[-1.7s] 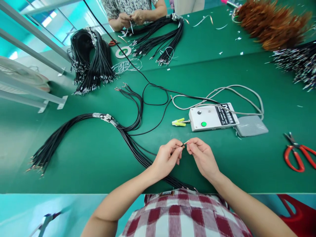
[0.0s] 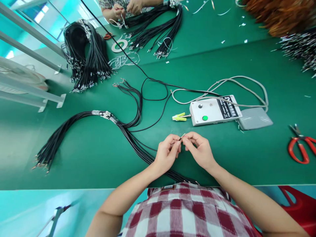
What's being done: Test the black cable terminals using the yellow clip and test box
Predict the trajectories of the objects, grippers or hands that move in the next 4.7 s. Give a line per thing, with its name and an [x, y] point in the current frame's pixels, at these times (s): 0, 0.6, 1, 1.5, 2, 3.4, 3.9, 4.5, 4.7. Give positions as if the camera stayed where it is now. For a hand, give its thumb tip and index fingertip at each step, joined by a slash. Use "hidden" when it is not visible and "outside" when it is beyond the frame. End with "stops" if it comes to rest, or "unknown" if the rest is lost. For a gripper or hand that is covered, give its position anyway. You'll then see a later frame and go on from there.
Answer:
black cable with terminal: [147, 147] [148, 149] [151, 154] [139, 129] [141, 130] [149, 139] [139, 114] hidden hidden
black cable with terminal: hidden hidden hidden hidden hidden hidden hidden [163, 157] [164, 147]
left hand: [181, 141]/[181, 143] [184, 138]/[183, 140] [180, 138]/[180, 142] [168, 124]/[168, 128] [170, 118]/[169, 121] [138, 100]/[138, 102] [130, 99]/[127, 96] [162, 159]/[161, 157] [166, 151]/[161, 152]
right hand: [182, 139]/[183, 142] [187, 141]/[187, 144] [185, 140]/[186, 137] [181, 122]/[181, 118] [183, 113]/[184, 119] [202, 138]/[200, 136] [197, 142]/[193, 138] [197, 143]/[193, 140] [194, 147]/[190, 139]

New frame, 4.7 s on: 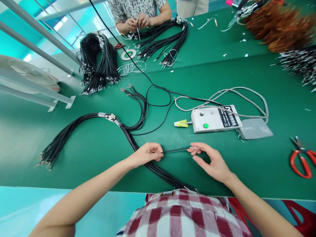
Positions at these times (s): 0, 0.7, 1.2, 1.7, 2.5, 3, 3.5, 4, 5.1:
black cable with terminal: [165, 152] [153, 148] [153, 148] [152, 148] [150, 157] [149, 158] [141, 137] [144, 136] [150, 141]
left hand: [166, 155]/[162, 156] [190, 152]/[187, 154] [191, 150]/[185, 152] [189, 150]/[184, 152] [184, 146]/[184, 147] [181, 144]/[182, 146] [170, 124]/[169, 126] [171, 123]/[172, 124] [133, 105]/[132, 108]
right hand: [194, 154]/[191, 146] [204, 144]/[199, 145] [198, 148]/[196, 149] [193, 147]/[191, 146] [188, 149]/[188, 151] [183, 145]/[185, 148] [184, 123]/[184, 122] [186, 120]/[185, 123] [204, 143]/[203, 140]

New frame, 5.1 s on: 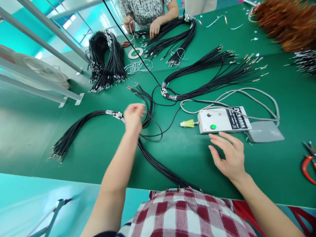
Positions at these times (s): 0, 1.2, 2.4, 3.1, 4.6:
black cable with terminal: hidden [163, 153] [158, 152] [156, 154] [151, 135]
left hand: [141, 104]/[140, 107] [199, 160]/[201, 160] [193, 147]/[194, 142] [187, 145]/[188, 148] [178, 123]/[179, 127]
right hand: [211, 145]/[210, 141] [203, 153]/[202, 150] [193, 147]/[192, 149] [194, 146]/[193, 147] [203, 127]/[202, 122]

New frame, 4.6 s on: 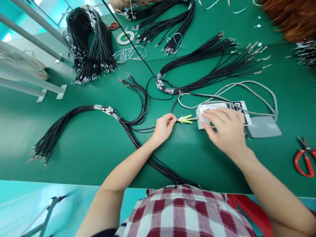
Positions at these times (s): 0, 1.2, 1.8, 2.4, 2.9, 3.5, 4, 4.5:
black cable with terminal: [146, 132] [153, 108] hidden hidden hidden hidden hidden hidden
black cable with terminal: hidden hidden [169, 157] [156, 150] [153, 150] [153, 150] [154, 151] [153, 153]
left hand: [175, 119]/[176, 123] [153, 129]/[149, 129] [167, 157]/[167, 159] [198, 153]/[200, 152] [193, 149]/[190, 152] [194, 148]/[187, 149] [195, 149]/[191, 145] [194, 142]/[188, 144]
right hand: [202, 123]/[201, 118] [203, 147]/[201, 141] [203, 148]/[200, 142] [210, 153]/[206, 146] [201, 143]/[198, 143] [200, 143]/[196, 145] [193, 145]/[192, 149] [193, 147]/[193, 149]

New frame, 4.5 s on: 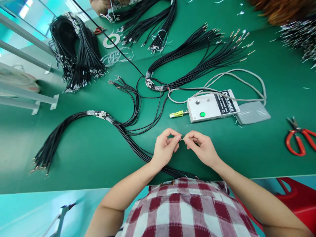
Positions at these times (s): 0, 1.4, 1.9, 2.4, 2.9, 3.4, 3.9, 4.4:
black cable with terminal: [146, 149] [146, 150] [149, 152] [142, 149] [145, 150] [144, 151] [141, 150] [153, 147]
left hand: [183, 134]/[179, 137] [180, 135]/[178, 139] [180, 141]/[183, 144] [183, 141]/[181, 143] [183, 138]/[182, 139] [180, 134]/[179, 135] [179, 132]/[175, 135] [168, 117]/[164, 120]
right hand: [184, 139]/[185, 142] [183, 141]/[184, 145] [186, 140]/[188, 146] [183, 143]/[185, 146] [184, 138]/[185, 142] [185, 136]/[184, 139] [179, 135]/[181, 135] [183, 115]/[179, 111]

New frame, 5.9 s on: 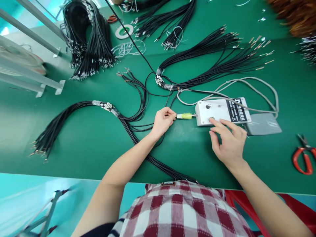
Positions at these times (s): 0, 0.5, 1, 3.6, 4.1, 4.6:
black cable with terminal: [161, 141] [155, 145] [142, 107] hidden hidden hidden
left hand: [177, 115]/[174, 116] [162, 103]/[156, 106] [129, 69]/[128, 67] unknown
right hand: [213, 133]/[211, 131] [206, 140]/[205, 137] [201, 143]/[198, 140] unknown

